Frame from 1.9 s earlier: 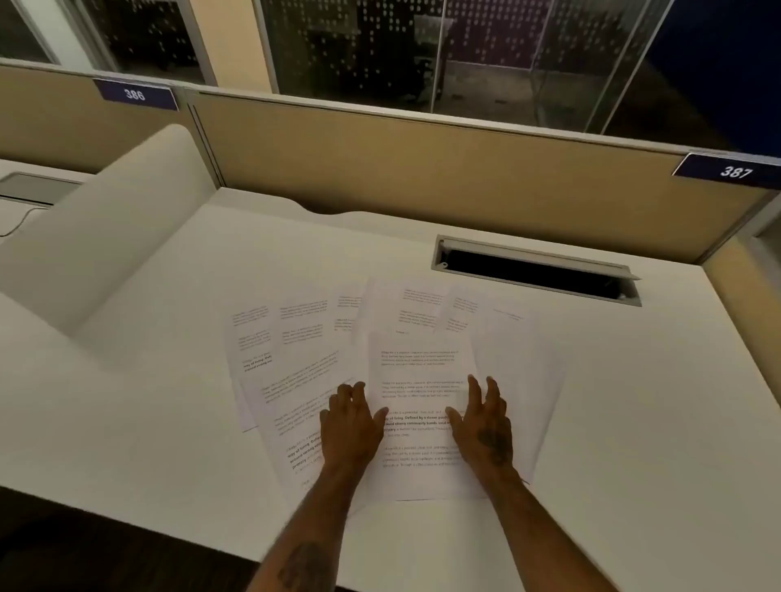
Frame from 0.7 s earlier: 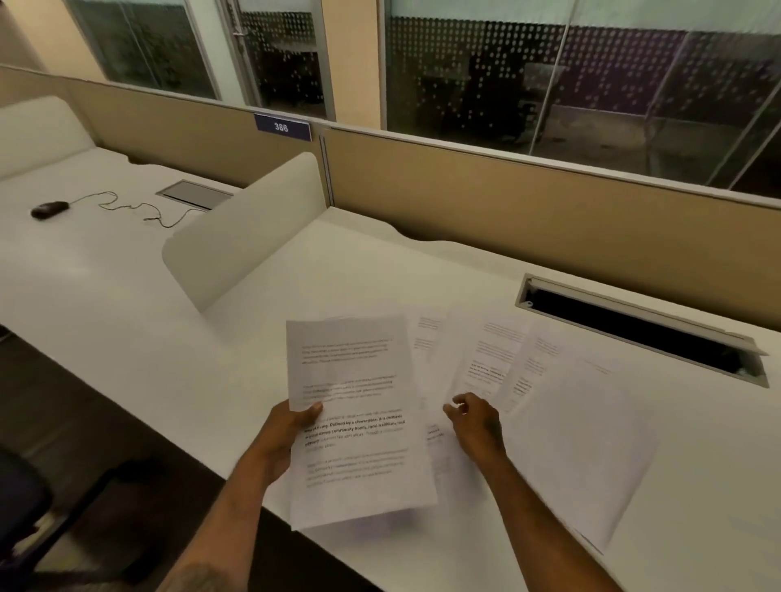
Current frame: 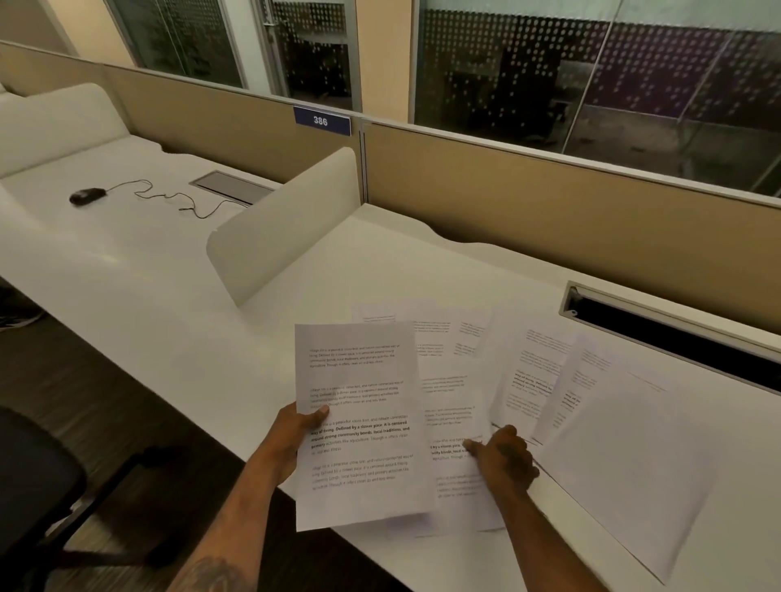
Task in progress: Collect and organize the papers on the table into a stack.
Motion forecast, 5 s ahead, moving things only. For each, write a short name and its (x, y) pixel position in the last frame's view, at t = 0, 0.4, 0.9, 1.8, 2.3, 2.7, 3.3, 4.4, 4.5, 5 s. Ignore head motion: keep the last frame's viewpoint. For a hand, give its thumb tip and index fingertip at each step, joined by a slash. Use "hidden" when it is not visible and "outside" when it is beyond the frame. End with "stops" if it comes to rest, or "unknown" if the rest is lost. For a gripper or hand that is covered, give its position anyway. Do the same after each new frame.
printed paper stack, begun as one sheet: (362, 422) (350, 405) (382, 380) (481, 383) (474, 371) (453, 357) (446, 355) (446, 352) (445, 351) (425, 353)
printed paper sheet: (449, 449) (451, 377) (451, 365) hidden hidden hidden hidden hidden hidden hidden
printed paper sheet with blank back: (628, 466) (628, 466) (628, 466) (632, 457) (689, 453) (669, 448) (626, 440) (594, 413) (604, 392) (499, 369)
left hand: (329, 414)/(334, 405) (316, 395)/(320, 388) (368, 367)/(374, 359) (452, 374)/(452, 367) (445, 363)/(445, 355) (428, 354)/(430, 345) (419, 349)/(422, 340) (420, 348)/(419, 343) (419, 345)/(418, 341) (426, 348)/(428, 341)
right hand: (466, 446)/(502, 446) (497, 378)/(500, 365) (478, 380)/(478, 370) (628, 508)/(681, 537) (734, 481)/(757, 481) (605, 424)/(607, 413) (642, 469)/(691, 506) (643, 435)/(649, 437) (652, 411)/(655, 404) (552, 362)/(541, 357)

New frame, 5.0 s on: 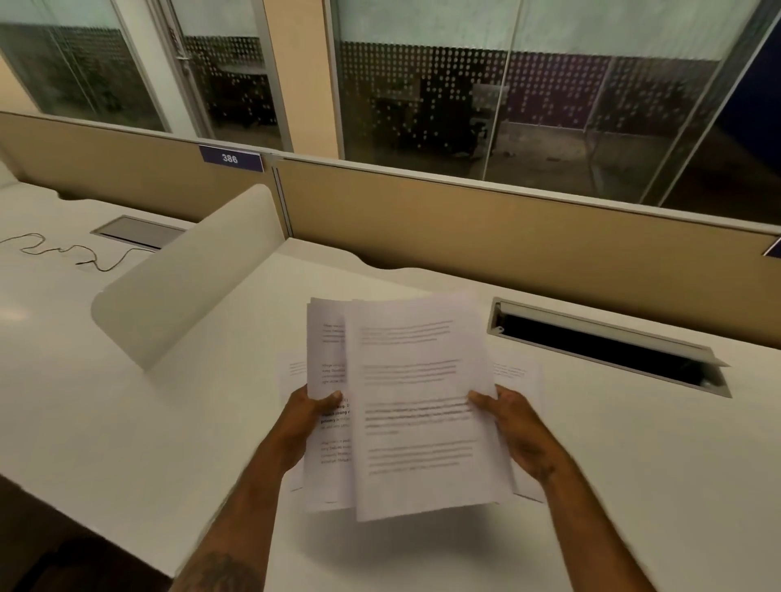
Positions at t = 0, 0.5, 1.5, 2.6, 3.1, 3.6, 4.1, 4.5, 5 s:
printed paper stack, begun as one sheet: (342, 403) (379, 420) (325, 400) (303, 401) (284, 396) (283, 394) (280, 399) (274, 399) (264, 399)
printed paper sheet: (520, 397) (520, 397) (483, 412) hidden hidden hidden hidden hidden hidden
printed paper sheet with blank back: hidden hidden (430, 416) (449, 414) (463, 412) (488, 405) (455, 438) (459, 428) (428, 429)
left hand: (343, 397)/(347, 388) (324, 394)/(346, 398) (289, 406)/(292, 399) (269, 407)/(270, 401) (250, 403)/(252, 395) (248, 401)/(249, 393) (246, 407)/(247, 396) (238, 405)/(240, 396) (228, 406)/(230, 399)
right hand: (468, 395)/(460, 390) (439, 405)/(437, 399) (518, 435)/(536, 431) (434, 424)/(455, 434) (479, 451)/(492, 455) (462, 450)/(452, 414) (477, 432)/(507, 439) (475, 434)/(494, 440) (444, 439)/(470, 439)

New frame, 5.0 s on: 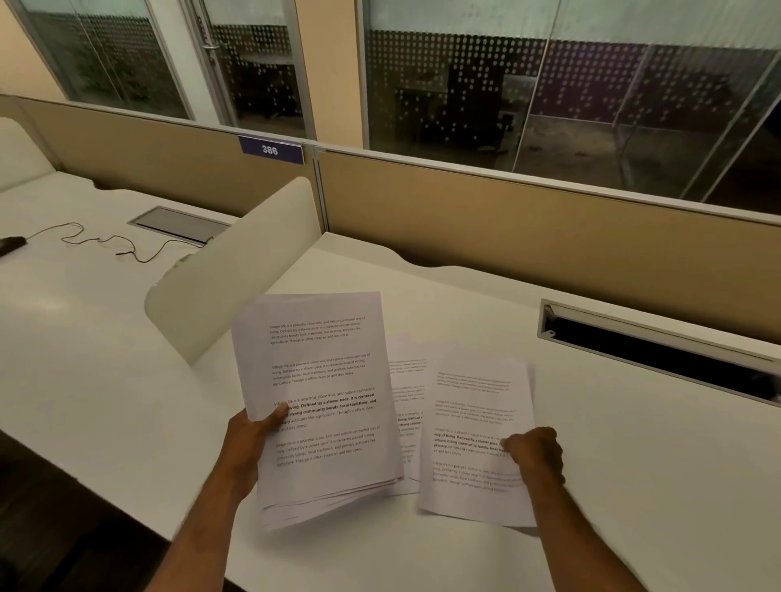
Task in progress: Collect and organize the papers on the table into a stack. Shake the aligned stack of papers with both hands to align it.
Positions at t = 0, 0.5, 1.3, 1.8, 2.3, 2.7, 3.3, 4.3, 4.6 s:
printed paper stack, begun as one sheet: (321, 402) (323, 392) (321, 427) (253, 425) (245, 414) (271, 398) (411, 398) (496, 418) (499, 408)
printed paper sheet with blank back: (478, 436) (475, 373) hidden hidden hidden hidden hidden hidden hidden
printed paper sheet: (409, 415) (409, 415) (409, 415) (423, 407) (373, 408) (396, 383) (439, 399) hidden hidden
left hand: (286, 408)/(287, 401) (291, 397)/(293, 391) (292, 438)/(290, 424) (219, 436)/(224, 424) (214, 423)/(218, 413) (239, 405)/(245, 396) (383, 389)/(386, 386) (454, 397)/(442, 371) (442, 337)/(451, 359)
right hand: (502, 449)/(528, 449) (502, 369)/(500, 354) (424, 396)/(437, 388) (453, 418)/(472, 417) (405, 417)/(432, 400) (431, 397)/(437, 383) (478, 408)/(471, 399) (565, 381)/(543, 377) (581, 350)/(555, 374)

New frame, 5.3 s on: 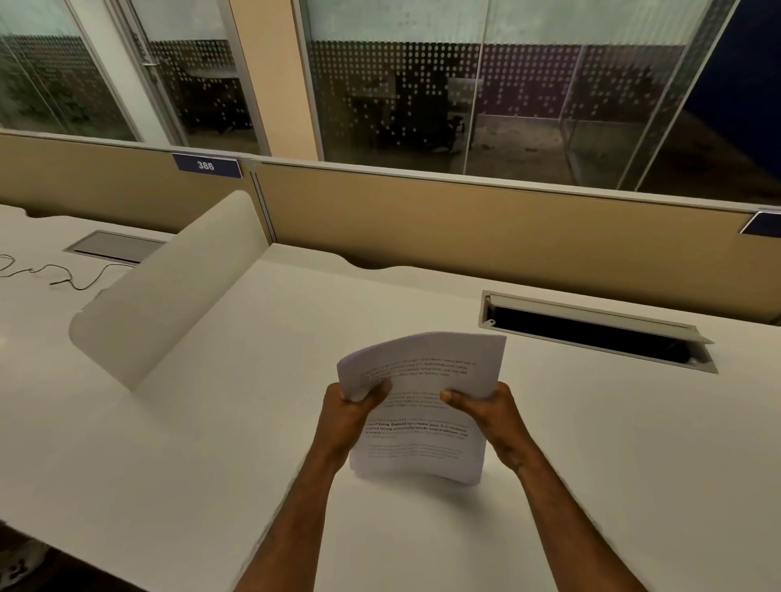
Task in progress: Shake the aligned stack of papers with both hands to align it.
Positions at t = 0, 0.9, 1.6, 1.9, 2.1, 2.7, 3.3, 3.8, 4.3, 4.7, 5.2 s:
printed paper stack, begun as one sheet: (420, 406) (421, 395) (417, 425) (412, 383) (419, 343) (428, 390) (424, 401) (389, 331) (418, 367) (413, 390) (407, 417)
left hand: (391, 385)/(391, 374) (329, 377)/(336, 361) (364, 425)/(360, 414) (346, 389)/(343, 373) (357, 370)/(350, 351) (391, 374)/(387, 346) (389, 404)/(391, 395) (374, 360)/(368, 345) (310, 359)/(302, 338) (344, 382)/(351, 380) (352, 428)/(353, 411)
right hand: (439, 395)/(444, 374) (491, 384)/(484, 361) (470, 426)/(465, 405) (495, 405)/(493, 375) (463, 405)/(462, 367) (460, 376)/(454, 359) (458, 392)/(451, 384) (465, 419)/(466, 385) (501, 365)/(490, 354) (483, 384)/(474, 372) (466, 415)/(462, 402)

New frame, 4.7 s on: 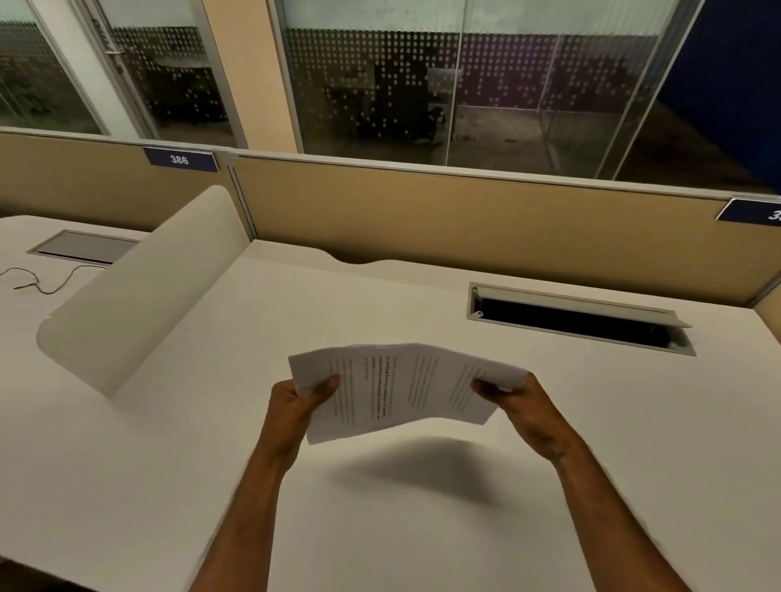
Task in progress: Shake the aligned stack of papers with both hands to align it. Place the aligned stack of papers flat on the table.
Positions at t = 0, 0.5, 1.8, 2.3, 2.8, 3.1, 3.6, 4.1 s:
printed paper stack, begun as one sheet: (405, 387) (400, 414) (397, 340) (395, 384) (406, 352) (417, 326) (420, 309) (421, 309)
left hand: (335, 382)/(341, 379) (344, 428)/(344, 410) (342, 348)/(352, 339) (342, 391)/(352, 387) (355, 378)/(362, 390) (372, 330)/(375, 335) (372, 314)/(371, 312) (374, 316)/(373, 315)
right hand: (475, 378)/(466, 366) (458, 409)/(453, 396) (444, 369)/(440, 359) (435, 406)/(430, 396) (445, 384)/(448, 379) (460, 341)/(461, 335) (462, 326)/(457, 333) (462, 327)/(464, 330)

